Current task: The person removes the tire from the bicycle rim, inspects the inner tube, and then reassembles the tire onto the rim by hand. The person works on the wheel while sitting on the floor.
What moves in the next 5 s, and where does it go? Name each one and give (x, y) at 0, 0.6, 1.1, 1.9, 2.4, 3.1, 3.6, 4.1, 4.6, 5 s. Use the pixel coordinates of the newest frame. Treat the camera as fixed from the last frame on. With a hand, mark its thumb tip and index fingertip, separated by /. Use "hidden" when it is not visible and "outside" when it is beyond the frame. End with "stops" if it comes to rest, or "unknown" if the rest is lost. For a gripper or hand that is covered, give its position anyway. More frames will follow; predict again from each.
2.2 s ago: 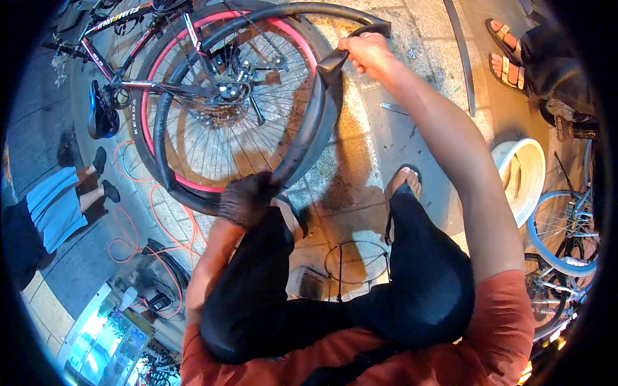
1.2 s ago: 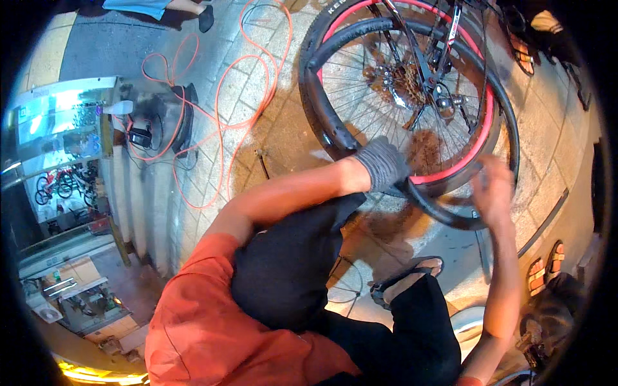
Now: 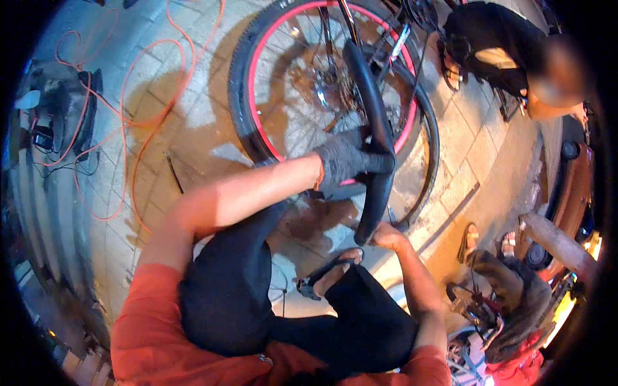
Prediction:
black rubber inner tube: (377, 125) (383, 146) (339, 154) (290, 215) (344, 221) (336, 152) (333, 118) (284, 106) (264, 131) (270, 175)
left hand: (392, 164)/(389, 149) (405, 212)/(399, 202) (348, 45)/(353, 58) (161, 62)/(181, 65) (225, 45)/(247, 61) (251, 74)/(289, 64) (207, 52)/(222, 39) (143, 83)/(147, 76) (158, 69)/(176, 65) (212, 132)/(213, 132)
right hand: (366, 241)/(359, 231) (395, 260)/(393, 254) (394, 241)/(393, 235) (417, 229)/(411, 223) (447, 291)/(441, 292) (409, 238)/(405, 211) (389, 187)/(372, 181) (374, 137)/(366, 134) (341, 148)/(336, 148) (372, 185)/(365, 180)

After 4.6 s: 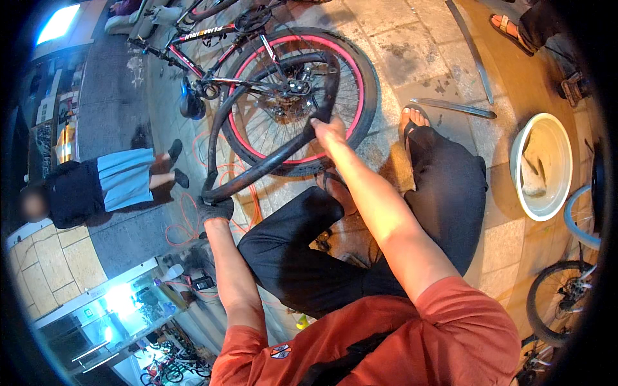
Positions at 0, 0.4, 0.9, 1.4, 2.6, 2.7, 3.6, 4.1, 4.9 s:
black rubber inner tube: (275, 158) (312, 172) (334, 171) (337, 164) (323, 179) (323, 167) (341, 163) (331, 163) (332, 163)
left hand: (212, 183)/(220, 176) (265, 183)/(267, 183) (298, 184)/(293, 183) (284, 161)/(275, 166) (246, 167)/(234, 166) (248, 163)/(236, 162) (250, 154)/(248, 153) (248, 168)/(238, 166) (244, 158)/(230, 162)
right hand: (314, 120)/(321, 121) (380, 106)/(374, 110) (374, 78)/(385, 78) (370, 84)/(386, 82) (366, 70)/(369, 61) (380, 57)/(382, 52) (391, 45)/(400, 45) (374, 50)/(386, 49) (381, 72)/(388, 77)

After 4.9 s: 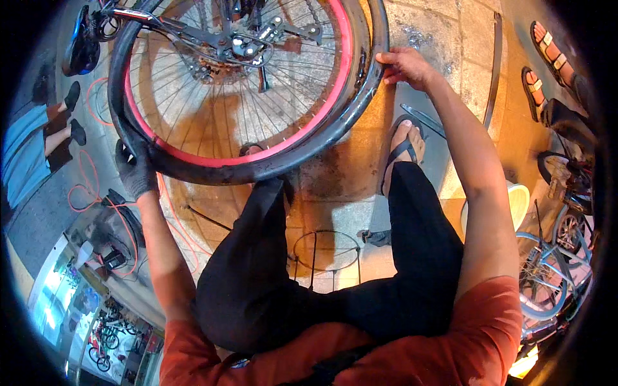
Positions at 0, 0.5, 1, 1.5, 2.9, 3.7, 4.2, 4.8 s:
black rubber inner tube: (270, 166) (270, 162) (286, 157) (250, 170) (292, 161) (281, 174) (282, 173) (289, 178)
red-rimmed bicycle wheel with black tire: (232, 56) (232, 56) (232, 56) (232, 56) (219, 62) (213, 59) (210, 61) (207, 69)
left hand: (140, 139)/(122, 141) (138, 139)/(126, 141) (140, 144)/(133, 140) (155, 147)/(140, 150) (277, 179)/(268, 153) (266, 185)/(259, 168) (269, 185)/(261, 169) (254, 189)/(251, 176)
right hand: (377, 51)/(380, 58) (392, 61)/(392, 37) (369, 77)/(349, 67) (367, 78)/(342, 66) (316, 163)/(306, 140) (300, 187)/(276, 169) (302, 180)/(304, 159) (257, 196)/(271, 181)

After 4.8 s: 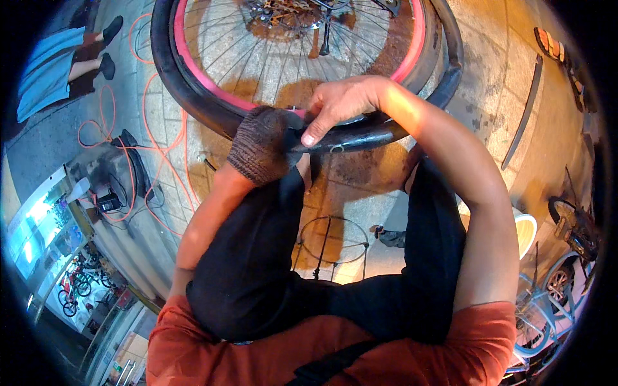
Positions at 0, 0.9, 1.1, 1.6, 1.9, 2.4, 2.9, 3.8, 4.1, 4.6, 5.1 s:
black rubber inner tube: (338, 142) (335, 144) (335, 144) (326, 147) (325, 147) (316, 154) (317, 153) (321, 148) (325, 146) (327, 165) (169, 115)
red-rimmed bicycle wheel with black tire: (295, 12) (294, 17) (297, 14) (293, 16) (288, 16) (280, 9) (278, 5) (289, 6) (290, 8) (294, 22) (297, 1)
left hand: (299, 144)/(299, 129) (286, 147)/(288, 126) (286, 149)/(288, 127) (285, 150)/(286, 131) (286, 151)/(289, 134) (281, 159)/(285, 137) (284, 162)/(280, 145) (278, 154)/(275, 137) (275, 155)/(277, 135) (282, 170)/(290, 150) (275, 136)/(295, 131)
right hand: (306, 146)/(317, 141) (315, 143)/(333, 135) (336, 137)/(357, 119) (339, 147)/(348, 132) (294, 147)/(294, 144) (264, 102)/(244, 117) (233, 109)/(240, 140) (324, 135)/(338, 132) (343, 110)/(370, 114) (351, 126)/(351, 119) (332, 128)/(323, 111)

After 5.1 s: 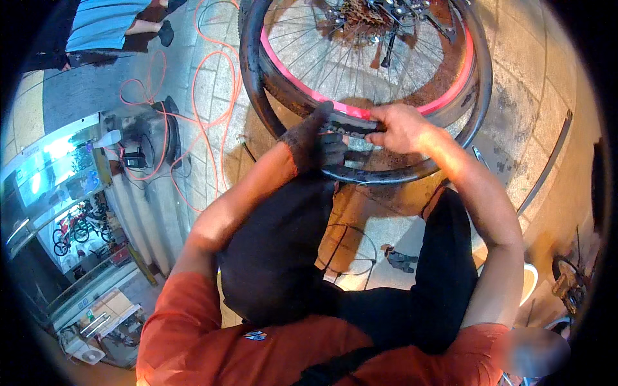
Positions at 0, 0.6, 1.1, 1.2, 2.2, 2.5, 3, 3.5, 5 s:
black rubber inner tube: (372, 177) (372, 177) (372, 177) (372, 177) (372, 177) (372, 177) (372, 177) (232, 64) (258, 46)
red-rimmed bicycle wheel with black tire: (367, 19) (374, 20) (355, 26) (353, 27) (344, 36) (341, 38) (344, 34) (356, 37) (364, 33)
left hand: (320, 135)/(340, 135) (333, 149)/(348, 139) (318, 148)/(317, 140) (319, 150)/(319, 144) (307, 151)/(310, 146) (305, 138)/(310, 135) (283, 121)/(299, 116) (282, 116)/(298, 117) (263, 104)/(283, 105)
right hand: (374, 139)/(370, 122) (356, 140)/(364, 129) (360, 146)/(362, 146) (356, 150)/(360, 146) (319, 127)/(296, 109) (303, 123)/(281, 112) (308, 137)/(291, 125) (299, 129)/(288, 120) (398, 158)/(401, 146)

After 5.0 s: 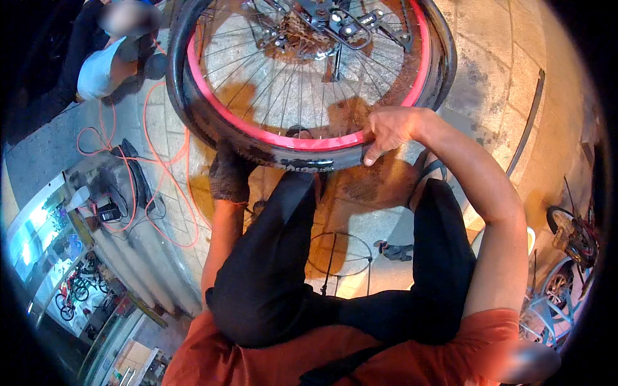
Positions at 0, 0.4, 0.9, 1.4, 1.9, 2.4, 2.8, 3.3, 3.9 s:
black rubber inner tube: (182, 106) (180, 104) (177, 121) (165, 142) (171, 141) (166, 142) (169, 142) (176, 133) (432, 74)
red-rimmed bicycle wheel with black tire: (309, 34) (308, 31) (292, 30) (275, 37) (268, 39) (277, 36) (283, 33) (290, 30) (297, 29)
left hand: (215, 140)/(236, 133) (221, 141)/(234, 132) (226, 136)/(248, 134) (251, 144)/(257, 134) (261, 147)/(269, 141) (258, 147)/(266, 143) (243, 145)/(262, 142) (233, 138)/(252, 133) (297, 160)/(291, 144)
right hand: (372, 164)/(371, 148) (386, 156)/(393, 136) (333, 178)/(339, 157) (249, 157)/(258, 149) (200, 95)/(191, 88) (224, 121)/(219, 121) (289, 160)/(285, 157) (361, 165)/(354, 151) (286, 162)/(280, 151)

